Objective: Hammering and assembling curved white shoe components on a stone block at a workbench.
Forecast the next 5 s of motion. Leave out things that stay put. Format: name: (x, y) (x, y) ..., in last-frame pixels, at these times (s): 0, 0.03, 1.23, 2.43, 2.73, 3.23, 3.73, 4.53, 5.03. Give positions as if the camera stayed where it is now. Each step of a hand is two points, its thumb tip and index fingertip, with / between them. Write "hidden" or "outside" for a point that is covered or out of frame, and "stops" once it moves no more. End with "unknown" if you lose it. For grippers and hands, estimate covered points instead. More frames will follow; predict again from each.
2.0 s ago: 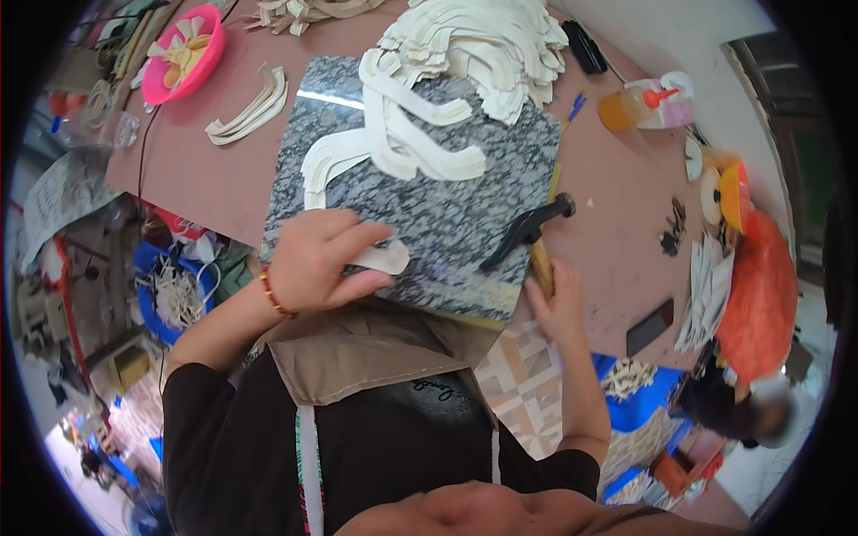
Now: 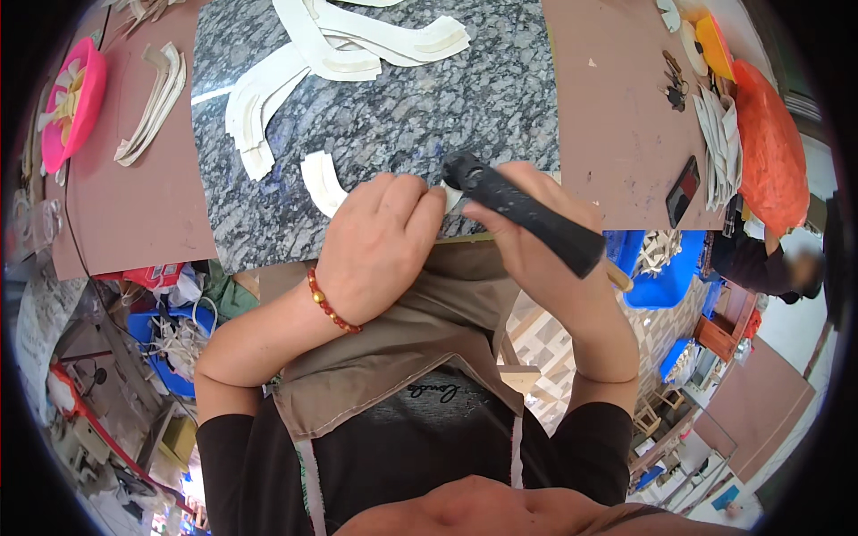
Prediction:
black hammer with wooden handle: (526, 214) (528, 210) (448, 242) (499, 240) (465, 235) (565, 202) (651, 210) (559, 205) (563, 201)
curved white shoe strip: (362, 214) (359, 211) (368, 211) (428, 191) (421, 199) (427, 174) (325, 256) (376, 241) (375, 246)
left hand: (426, 223)/(438, 194) (419, 222)/(433, 194) (309, 244)/(328, 223) (326, 243)/(350, 222) (334, 234)/(339, 220) (361, 218)/(363, 200) (335, 218)/(363, 197) (382, 208)/(423, 182) (382, 213)/(417, 192)
right hand: (467, 212)/(486, 183) (470, 210)/(489, 184) (383, 252)/(401, 226) (424, 250)/(440, 222) (397, 249)/(409, 221) (518, 222)/(531, 198) (605, 226)/(618, 200) (495, 212)/(516, 194) (498, 210)/(516, 185)

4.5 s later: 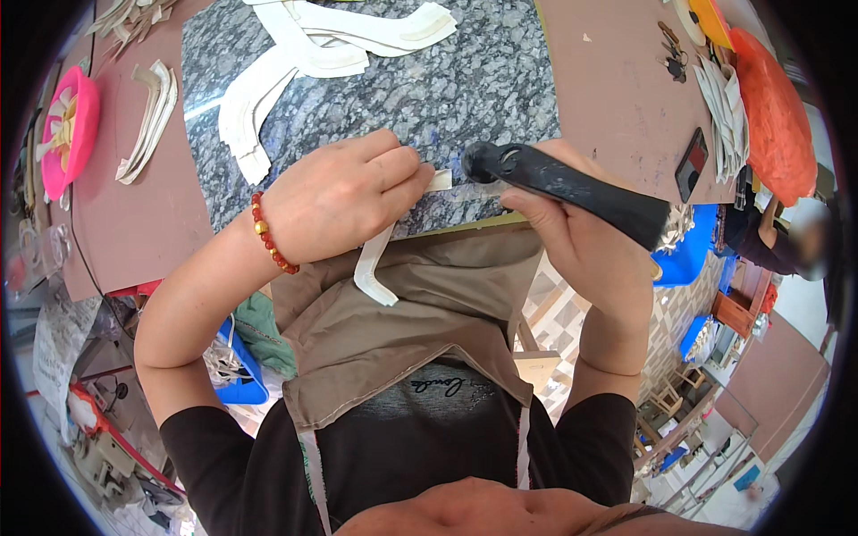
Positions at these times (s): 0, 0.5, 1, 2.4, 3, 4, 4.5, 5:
black hammer with wooden handle: (563, 185) (566, 180) (536, 208) (508, 210) (519, 190) (487, 213) (484, 214) (489, 228)
curved white shoe strip: (381, 234) (380, 240) (385, 226) (375, 233) (386, 237) (381, 231) (387, 229) (393, 208)
left hand: (384, 202)/(423, 172) (385, 206)/(418, 183) (420, 165)/(428, 148) (384, 216)/(408, 188) (381, 220)/(397, 193) (381, 227)/(387, 199) (383, 235)/(379, 213) (382, 240)/(387, 212)
right hand: (498, 197)/(518, 176) (500, 194)/(516, 167) (475, 220)/(509, 205) (454, 207)/(480, 182) (451, 197)/(473, 173) (426, 216)/(442, 183) (424, 220)/(440, 194) (422, 231)/(438, 196)

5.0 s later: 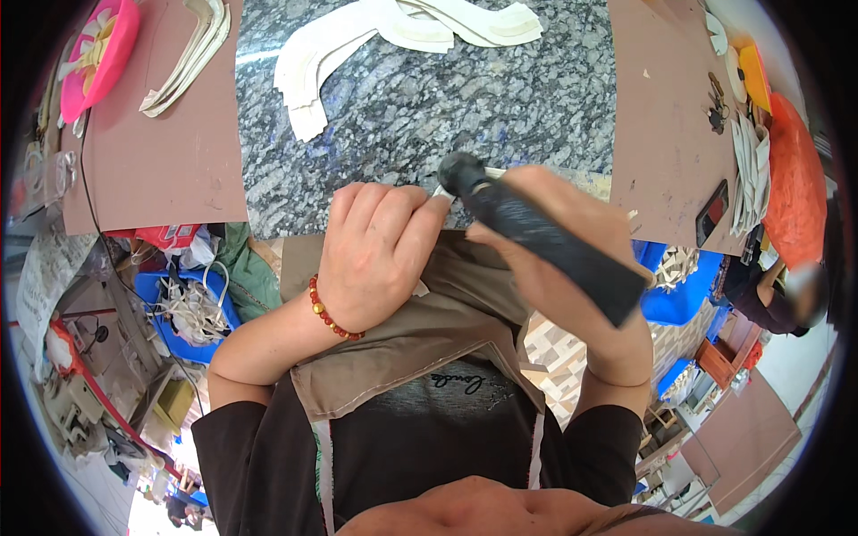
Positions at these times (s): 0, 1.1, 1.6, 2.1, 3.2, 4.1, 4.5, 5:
black hammer with wooden handle: (543, 236) (615, 185) (559, 196) (507, 223) (545, 211) (524, 218) (505, 226) (515, 203)
curved white shoe strip: (441, 196) (487, 160) (445, 170) (483, 157) (447, 178) (433, 184) (416, 189) (420, 189)
left hand: (422, 226)/(437, 198) (436, 187)/(472, 157) (386, 199)/(420, 171) (398, 203)/(408, 179) (395, 201)/(430, 174) (394, 213)/(410, 186) (393, 218)/(403, 199) (383, 221)/(391, 205)
right hand: (475, 225)/(499, 193) (543, 185)/(564, 162) (487, 194)/(517, 172) (457, 210)/(469, 182) (471, 211)/(493, 188) (458, 213)/(479, 183) (451, 212)/(469, 185) (445, 213)/(465, 180)

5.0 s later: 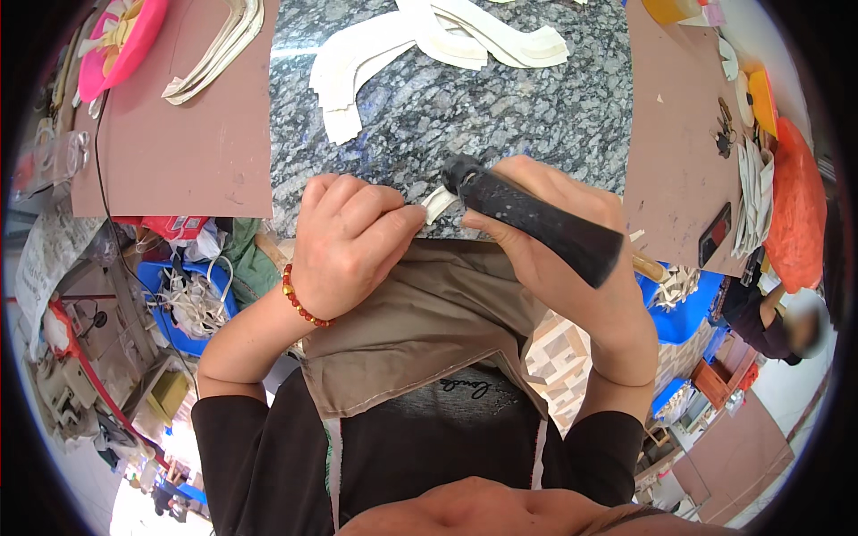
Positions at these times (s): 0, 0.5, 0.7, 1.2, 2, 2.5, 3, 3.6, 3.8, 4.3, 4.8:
black hammer with wooden handle: (536, 218) (521, 224) (615, 161) (616, 166) (614, 166) (616, 168) (611, 166) (609, 173) (607, 173) (608, 177) (611, 189)
curved white shoe strip: (442, 198) (436, 216) (507, 215) (381, 150) (214, 91) stops
bunch of folded cream strips: (221, 51) (221, 51) (221, 51) (221, 51) (227, 51) (237, 58) (203, 53) outside outside hidden outside
left hand: (405, 228)/(415, 213) (413, 235)/(416, 212) (464, 216)/(496, 185) (260, 68)/(268, 49) (196, 101)/(191, 83) (240, 67)/(232, 50) (223, 50)/(217, 38) outside outside unknown
right hand: (470, 224)/(491, 194) (464, 230)/(478, 204) (562, 188)/(572, 177) (588, 170)/(585, 169) (603, 166)/(599, 187) (605, 169)/(599, 192) (592, 167)/(589, 174) (583, 172)/(581, 174) (581, 172)/(580, 173) (579, 175)/(582, 175) (584, 189)/(586, 188)

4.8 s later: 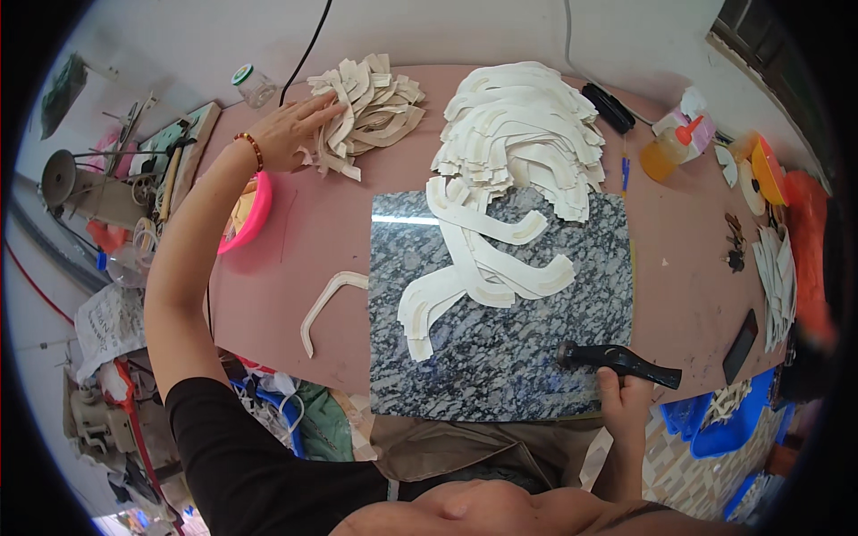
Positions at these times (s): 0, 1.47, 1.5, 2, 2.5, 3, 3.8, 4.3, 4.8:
black hammer with wooden handle: (619, 362) (602, 362) (602, 362) (645, 363) (566, 390) (566, 309) (594, 349) (581, 377) (579, 392)
curved white shoe strip: (483, 225) (482, 212) (481, 214) (507, 277) (481, 254) (308, 276) (458, 368) stops
curved white shoe strip: hidden hidden hidden (473, 326) (475, 314) (486, 282) (509, 287) stops
left hand: (304, 142)/(341, 100) (508, 231)/(497, 210) (508, 231)/(495, 213) (496, 255)/(516, 238) (489, 243)/(502, 229) (297, 262)/(311, 226) (518, 367)/(521, 353) (509, 380)/(524, 361) (480, 388)/(498, 374)
right hand: (596, 368)/(601, 364) (571, 364)/(584, 355) (569, 365)/(582, 355) (623, 372)/(627, 360) (529, 392)/(547, 369) (533, 324)/(547, 312) (556, 358)/(567, 344) (550, 368)/(561, 351) (540, 384)/(554, 367)

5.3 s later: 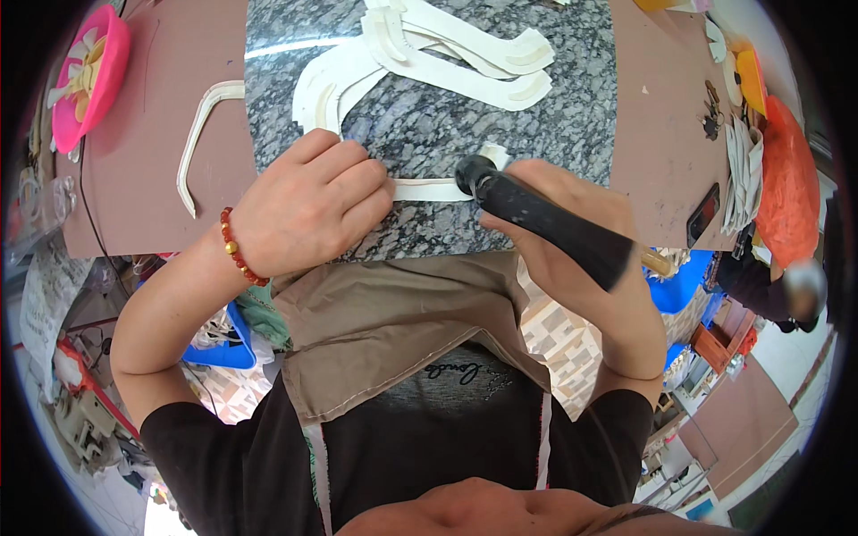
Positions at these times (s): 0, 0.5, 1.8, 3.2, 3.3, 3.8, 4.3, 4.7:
black hammer with wooden handle: (550, 222) (576, 197) (483, 234) (589, 247) (590, 222) (585, 199) (563, 203) (547, 209)
curved white shoe strip: (409, 190) (482, 172) (472, 166) (414, 233) (407, 240) stops
left hand: (361, 211)/(391, 185) (444, 200)/(456, 186) (363, 199)/(368, 178) (452, 181)/(470, 161) (449, 178)/(464, 158) (431, 187)/(457, 171) (420, 195)/(450, 178) (411, 192)/(425, 173)
right hand: (474, 217)/(491, 188) (522, 201)/(541, 188) (438, 229)/(449, 205) (532, 260)/(556, 231) (534, 227)/(555, 205) (523, 205)/(545, 181) (506, 202)/(524, 178) (482, 206)/(507, 183)

